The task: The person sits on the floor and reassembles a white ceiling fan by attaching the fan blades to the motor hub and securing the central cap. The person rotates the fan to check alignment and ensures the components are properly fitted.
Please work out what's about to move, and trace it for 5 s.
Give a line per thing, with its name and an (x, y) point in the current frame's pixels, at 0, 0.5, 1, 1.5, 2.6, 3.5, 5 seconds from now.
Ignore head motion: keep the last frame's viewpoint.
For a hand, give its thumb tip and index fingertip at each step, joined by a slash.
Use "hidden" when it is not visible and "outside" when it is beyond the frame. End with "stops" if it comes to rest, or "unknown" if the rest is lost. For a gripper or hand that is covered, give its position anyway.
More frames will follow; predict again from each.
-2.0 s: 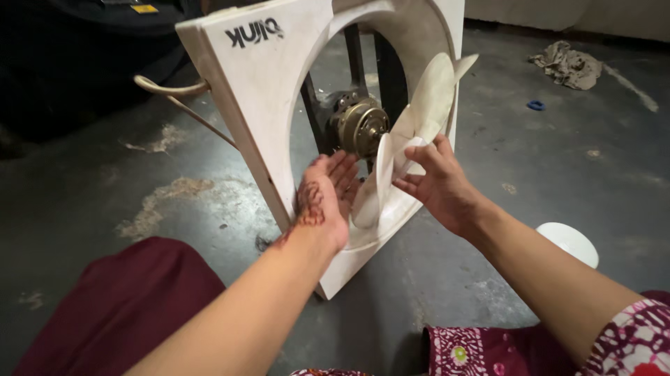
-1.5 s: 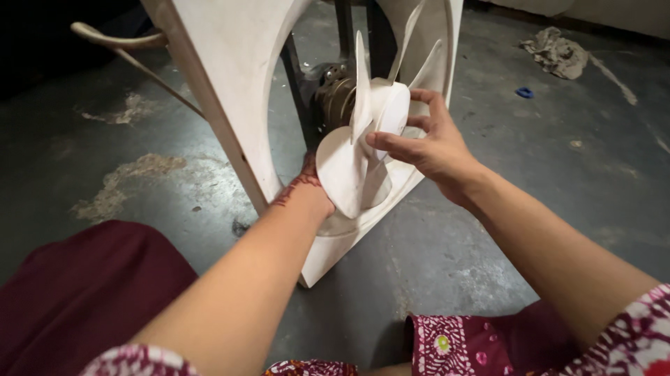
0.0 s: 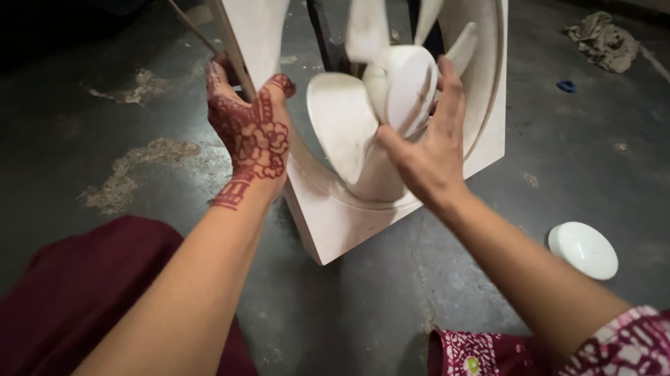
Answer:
white square fan housing with motor: (361, 84) (357, 66) (362, 69) (370, 74) (369, 58) (375, 65) (377, 66)
white fan blade rotor: (400, 92) (393, 84) (401, 93) (406, 97) (407, 80) (423, 82) (423, 99)
left hand: (279, 79)/(252, 57) (282, 82)/(244, 53) (286, 90)/(250, 53) (296, 95)/(256, 53) (315, 112)/(263, 69) (317, 130)/(267, 72) (319, 131)/(260, 70)
right hand: (386, 135)/(450, 62) (368, 108)/(427, 38) (383, 116)/(426, 43) (384, 112)/(440, 53) (432, 91)/(434, 53) (397, 100)/(450, 64) (389, 119)/(459, 72)

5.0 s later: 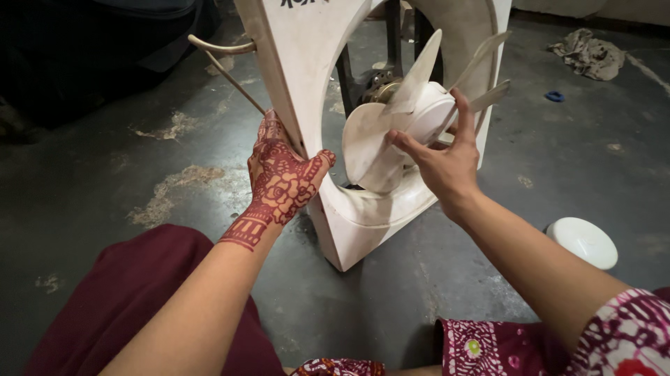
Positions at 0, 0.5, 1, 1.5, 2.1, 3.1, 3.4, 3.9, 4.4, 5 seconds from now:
white fan blade rotor: (422, 117) (414, 122) (401, 116) (408, 116) (409, 116) (426, 115) (424, 114) (416, 115) (414, 119) (409, 112)
left hand: (331, 156)/(274, 108) (335, 159)/(274, 108) (340, 159)/(275, 112) (337, 159)/(276, 111) (336, 160)/(275, 112) (337, 158)/(275, 109) (337, 158)/(273, 110) (337, 160)/(274, 110) (335, 157)/(271, 109) (331, 158)/(290, 109)
right hand: (393, 138)/(452, 89) (399, 139)/(441, 89) (421, 70)/(410, 143) (411, 83)/(460, 95) (390, 149)/(434, 77) (403, 151)/(445, 81) (399, 143)/(442, 73) (399, 124)/(436, 103) (415, 96)/(493, 98) (379, 136)/(433, 100)

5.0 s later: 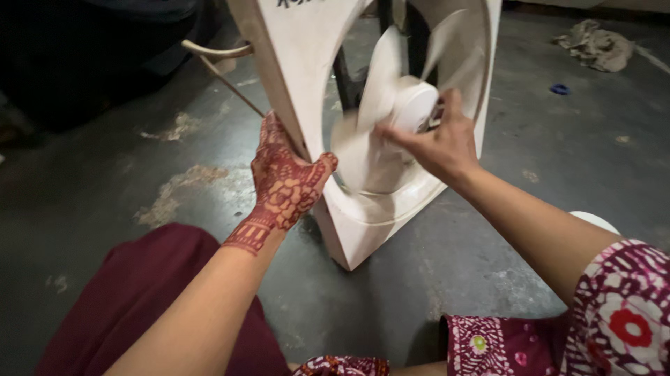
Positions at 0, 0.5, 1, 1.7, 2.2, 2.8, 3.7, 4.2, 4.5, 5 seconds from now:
white square fan housing with motor: (366, 94) (365, 93) (363, 97) (372, 103) (371, 98) (384, 101) (380, 105) (376, 112) stops
white fan blade rotor: (408, 110) (408, 103) (426, 110) (420, 105) (423, 106) (436, 120) (462, 135) (453, 129) (456, 122) (460, 129)
left hand: (330, 158)/(289, 109) (332, 158)/(275, 111) (332, 154)/(281, 108) (337, 155)/(276, 107) (333, 157)/(278, 111) (334, 152)/(288, 101) (362, 163)/(305, 116) (363, 161)/(309, 118) (362, 161)/(310, 121) (360, 149)/(314, 114)
right hand: (378, 134)/(433, 97) (428, 59)/(416, 146) (409, 113)/(451, 88) (398, 122)/(441, 79) (402, 129)/(447, 80) (413, 137)/(460, 92) (435, 155)/(480, 130) (425, 156)/(462, 125) (432, 149)/(454, 130) (439, 164)/(447, 144)

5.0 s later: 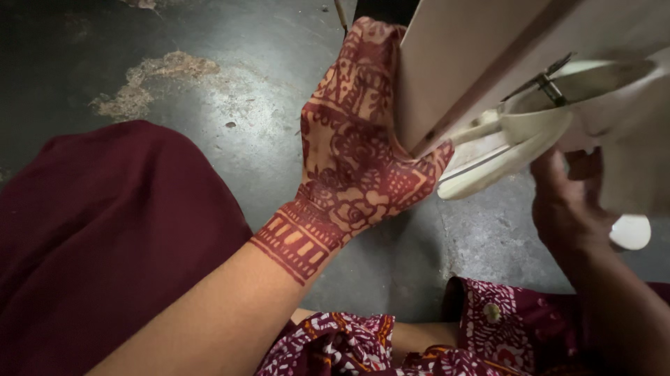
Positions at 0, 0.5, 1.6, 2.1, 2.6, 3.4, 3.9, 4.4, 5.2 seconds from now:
white square fan housing with motor: (518, 63) (497, 74) (533, 73) (485, 62) (423, 132) (456, 128) stops
white fan blade rotor: (576, 110) (561, 106) (590, 93) (536, 54) (465, 67) (429, 82) (429, 92) (421, 91) (421, 77)
left hand: (454, 111)/(402, 37) (464, 144)/(407, 73) (461, 110)/(405, 61) (418, 47)/(354, 29) (317, 104)/(307, 127) (445, 70)/(391, 57) (435, 78)/(375, 83) (428, 89)/(417, 52) (406, 60)/(393, 56)
right hand: (526, 149)/(542, 124) (532, 141)/(554, 113) (549, 144)/(654, 88) (495, 86)/outside (456, 90)/(463, 25) (416, 115)/(451, 40) (423, 129)/(442, 44) (400, 126)/(449, 69) (415, 120)/(435, 52)

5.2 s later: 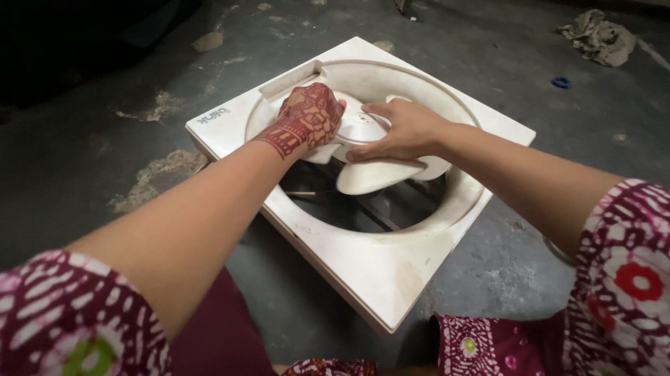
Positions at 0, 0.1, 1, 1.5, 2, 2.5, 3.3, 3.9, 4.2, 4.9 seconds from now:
white fan blade rotor: (359, 127) (361, 128) (368, 134) (365, 141) (365, 137) (365, 139) (369, 139) (365, 139) (370, 141) (370, 142)
left hand: (345, 118)/(338, 116) (346, 117)/(341, 113) (349, 135)/(348, 117) (360, 161)/(354, 121) (352, 149)/(352, 119) (337, 134)/(345, 115) (329, 140)/(303, 113) (323, 156)/(303, 124) (317, 145)/(297, 97) (316, 142)/(312, 105)
right hand: (355, 160)/(368, 108) (356, 160)/(366, 105) (358, 168)/(374, 110) (353, 172)/(388, 133) (367, 170)/(372, 112) (369, 165)/(366, 105) (370, 159)/(368, 94) (335, 151)/(395, 123) (375, 161)/(359, 97) (347, 117)/(394, 129)

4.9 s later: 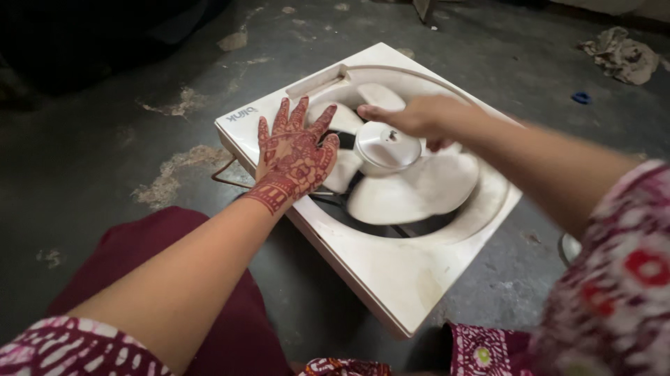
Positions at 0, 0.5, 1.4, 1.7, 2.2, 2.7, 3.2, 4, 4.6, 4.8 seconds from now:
left hand: (334, 144)/(332, 107) (334, 148)/(335, 117) (331, 150)/(333, 123) (331, 148)/(334, 122) (333, 149)/(331, 121) (333, 149)/(332, 120) (328, 150)/(327, 118) (328, 148)/(327, 119) (318, 150)/(312, 122) (319, 145)/(313, 117)
right hand: (366, 121)/(413, 135) (382, 175)/(370, 123) (399, 182)/(357, 132) (377, 176)/(376, 122) (390, 174)/(374, 109) (367, 167)/(394, 124) (390, 178)/(349, 120) (345, 135)/(404, 142) (396, 178)/(375, 124) (375, 175)/(389, 127)

